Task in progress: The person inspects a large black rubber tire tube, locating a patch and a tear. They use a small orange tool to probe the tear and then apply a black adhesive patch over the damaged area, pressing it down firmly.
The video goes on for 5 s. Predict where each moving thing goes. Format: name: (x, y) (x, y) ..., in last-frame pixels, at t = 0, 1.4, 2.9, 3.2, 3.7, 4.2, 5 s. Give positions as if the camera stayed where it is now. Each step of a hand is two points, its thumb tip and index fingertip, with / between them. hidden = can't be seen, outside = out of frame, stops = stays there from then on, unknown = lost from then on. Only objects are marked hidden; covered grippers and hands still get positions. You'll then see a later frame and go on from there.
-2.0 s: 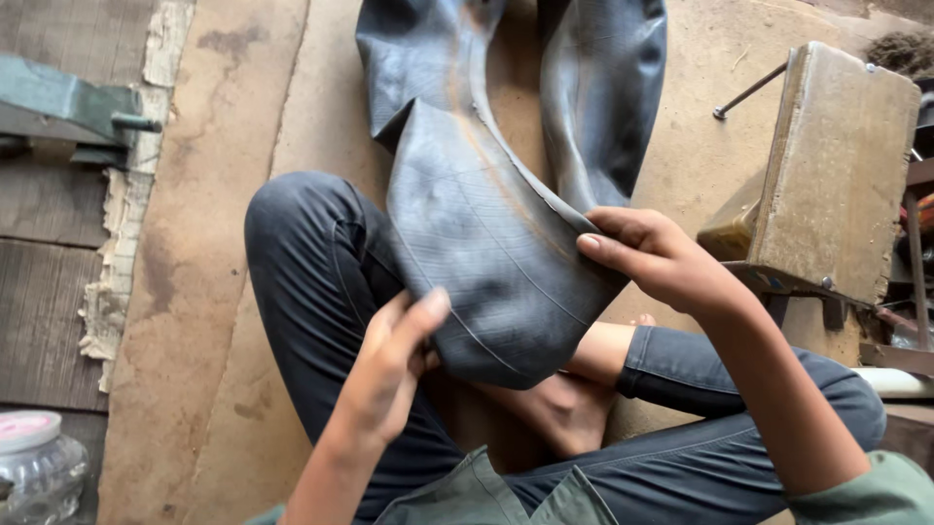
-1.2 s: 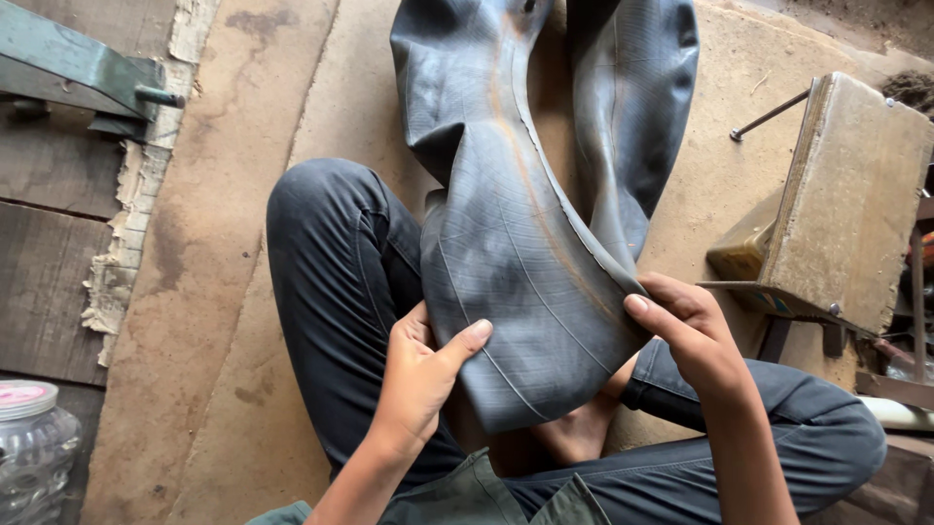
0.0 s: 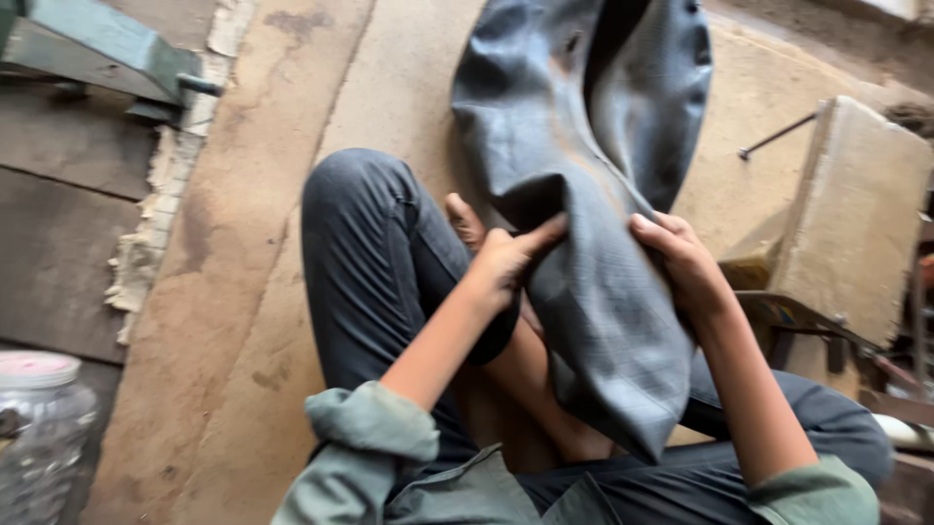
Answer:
black rubber inner tube: (591, 219) (549, 222) (533, 243) (525, 240) (542, 250) (552, 263) (551, 260)
left hand: (563, 219)/(564, 231) (539, 317)/(510, 289) (529, 321)/(492, 293) (523, 329)/(481, 303) (521, 340)/(480, 315) (521, 350)/(485, 327) (510, 337)/(490, 328)
right hand: (639, 220)/(620, 222) (583, 216)/(556, 230) (576, 259)/(564, 282) (580, 255)/(601, 287) (651, 233)/(659, 281) outside/(840, 494) (562, 404)/(568, 379)

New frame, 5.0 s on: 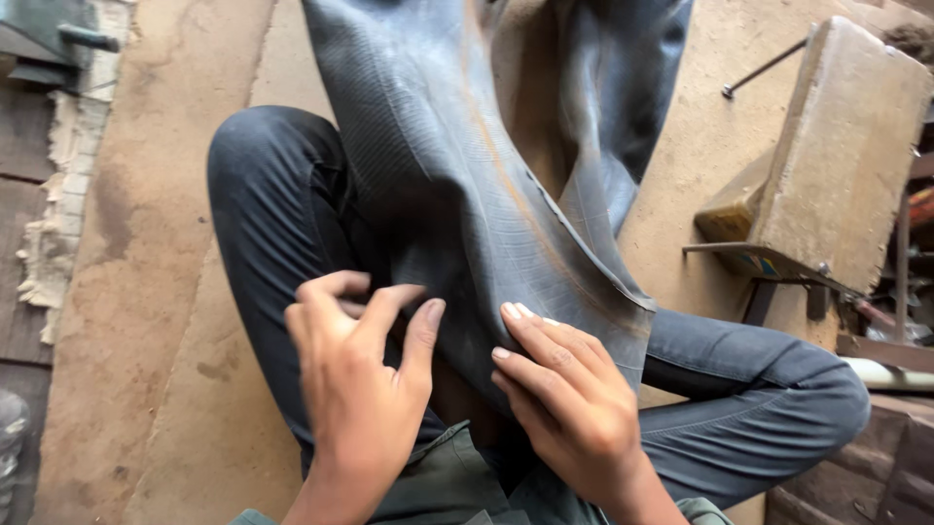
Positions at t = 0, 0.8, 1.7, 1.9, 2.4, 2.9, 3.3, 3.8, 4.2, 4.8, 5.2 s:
black rubber inner tube: (489, 219) (467, 211) (473, 213) (473, 220) (476, 219) (465, 206) (470, 194) (463, 212) (461, 208) (472, 186) (480, 187)
left hand: (443, 311)/(420, 301) (452, 290)/(468, 303) (453, 314)/(476, 317) (452, 306)/(476, 313) (447, 305)/(477, 303) (443, 306)/(476, 292) (430, 295)/(453, 276) (437, 278)/(477, 275) (435, 259)/(460, 270) (449, 277)/(477, 294) (430, 205)/(345, 195)
right hand: (507, 376)/(511, 350) (443, 401)/(497, 317) (439, 401)/(472, 301) (450, 431)/(474, 323) (443, 422)/(477, 308) (421, 410)/(476, 275) (308, 381)/(411, 177) (513, 246)/(540, 162) (490, 396)/(490, 314) (508, 207)/(531, 206) (541, 222)/(556, 245)

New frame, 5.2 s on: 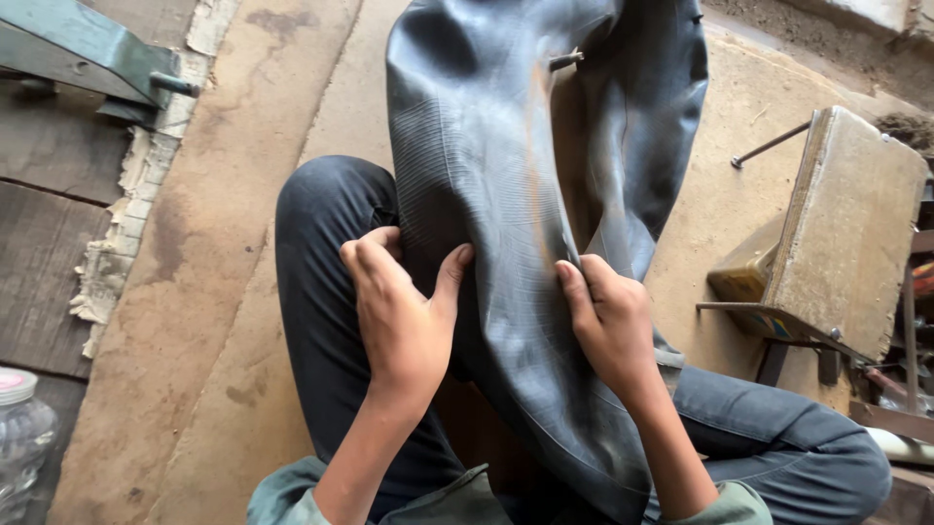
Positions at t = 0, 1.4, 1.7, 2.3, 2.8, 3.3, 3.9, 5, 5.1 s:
black rubber inner tube: (511, 233) (498, 263) (480, 266) (484, 271) (494, 287) (486, 294) (474, 298) (457, 294) (465, 290)
left hand: (468, 247)/(393, 234) (435, 411)/(457, 369) (426, 422)/(451, 379) (418, 336)/(434, 313) (422, 370)/(447, 344) (410, 379)/(441, 360) (406, 377)/(440, 361) (409, 392)/(439, 358) (410, 390)/(438, 350)
right hand: (562, 267)/(574, 289) (631, 332)/(609, 331) (600, 302)/(565, 307) (574, 317)/(546, 278) (606, 339)/(556, 298) (588, 322)/(555, 292) outside/(527, 508) (497, 299)/(529, 216) (525, 292)/(520, 258)

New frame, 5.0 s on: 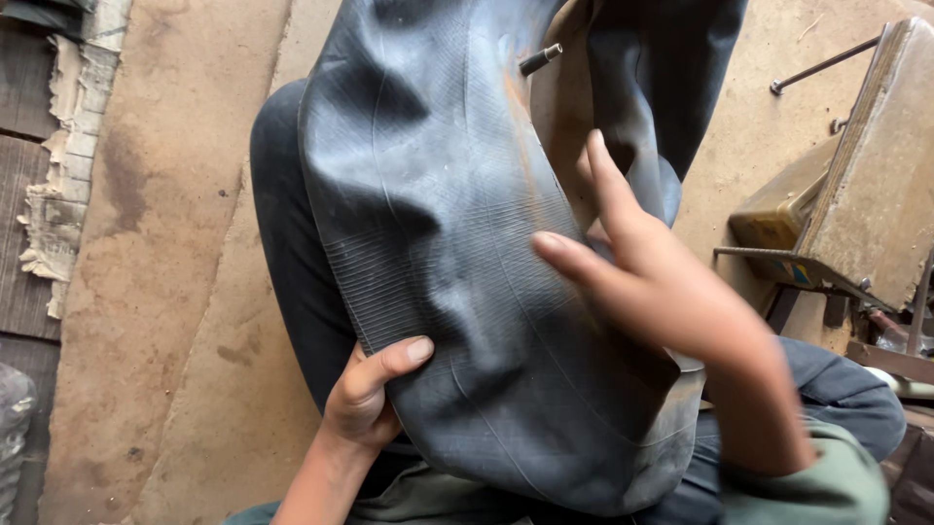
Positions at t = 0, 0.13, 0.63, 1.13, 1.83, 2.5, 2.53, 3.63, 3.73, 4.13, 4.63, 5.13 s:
black rubber inner tube: (474, 241) (484, 236) (499, 232) (500, 241) (477, 237) (504, 236) (504, 235) (529, 247) (530, 248) (530, 249) (542, 251) (544, 253)
left hand: (421, 347)/(452, 310) (422, 347)/(452, 301) (396, 298)/(420, 273) (397, 233)/(407, 193) (376, 233)/(387, 201) (421, 309)/(435, 277) (421, 309)/(434, 278) (466, 333)/(483, 303) (470, 326)/(483, 300) (476, 342)/(488, 320) (498, 379)/(508, 353) (453, 220)/(479, 216)
right hand: (526, 249)/(565, 150) (555, 240)/(546, 200) (567, 280)/(546, 227) (573, 322)/(540, 264) (661, 258)/(661, 253) (646, 167)/(619, 166) (623, 174)/(593, 178) (619, 357)/(592, 276) (620, 358)/(593, 277) (641, 349)/(608, 287) (597, 273)/(576, 260) (594, 292)/(573, 258)

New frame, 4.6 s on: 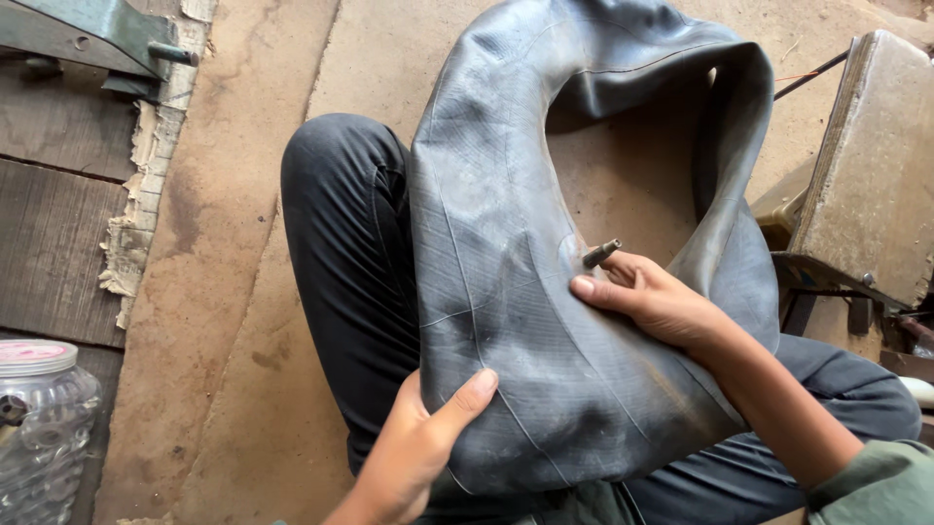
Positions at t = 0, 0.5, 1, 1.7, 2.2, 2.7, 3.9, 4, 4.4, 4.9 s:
black rubber inner tube: (525, 262) (527, 264) (522, 258) (531, 278) (526, 274) (521, 264) (527, 265) (522, 262) (572, 245) (581, 240)
left hand: (486, 377)/(501, 358) (435, 236)/(466, 235) (426, 253)/(446, 211) (425, 321)/(460, 289) (445, 324)/(464, 312) (454, 329)/(465, 317) (448, 267)/(459, 244) (450, 262)/(460, 239) (477, 176)/(474, 159) (507, 238)/(516, 224)
right hand: (578, 279)/(564, 271) (576, 297)/(561, 270) (605, 345)/(579, 276) (616, 383)/(610, 296) (637, 290)/(586, 293) (533, 299)/(528, 249) (691, 298)/(744, 282) (676, 317)/(700, 299) (804, 201)/(801, 187) (631, 136)/(632, 172)

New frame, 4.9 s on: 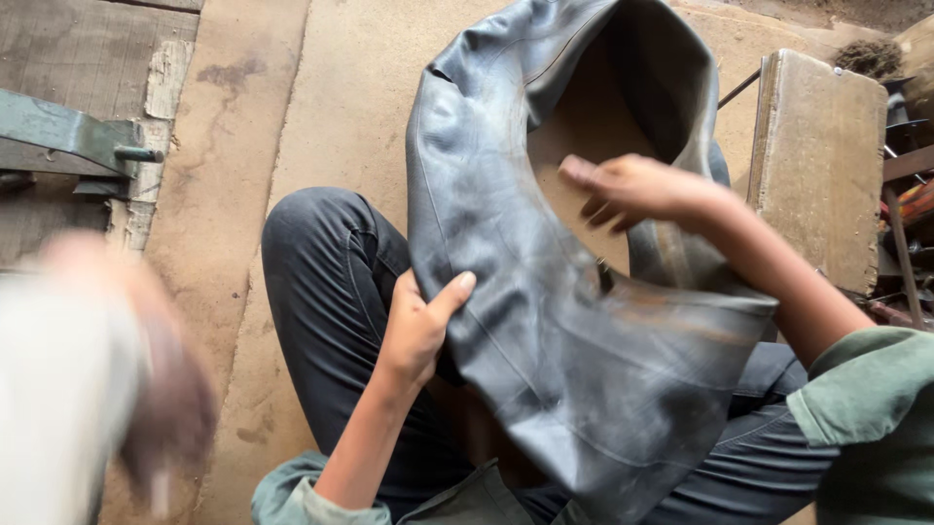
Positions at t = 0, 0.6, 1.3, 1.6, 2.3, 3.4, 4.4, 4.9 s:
black rubber inner tube: (540, 270) (514, 255) (522, 260) (523, 266) (533, 264) (542, 268) (551, 268) (550, 262)
left hand: (470, 278)/(478, 262) (442, 281)/(472, 276) (472, 279)/(469, 264) (480, 283)/(474, 264) (465, 269)/(472, 259) (472, 281)/(495, 282) (475, 284)/(480, 264) (477, 297)/(480, 271)
right hand: (574, 167)/(586, 197) (553, 297)/(527, 263) (544, 238)/(547, 244) (525, 246)/(521, 244) (575, 274)/(554, 271) (548, 249)/(536, 229) (573, 292)/(557, 277) (569, 281)/(600, 188)

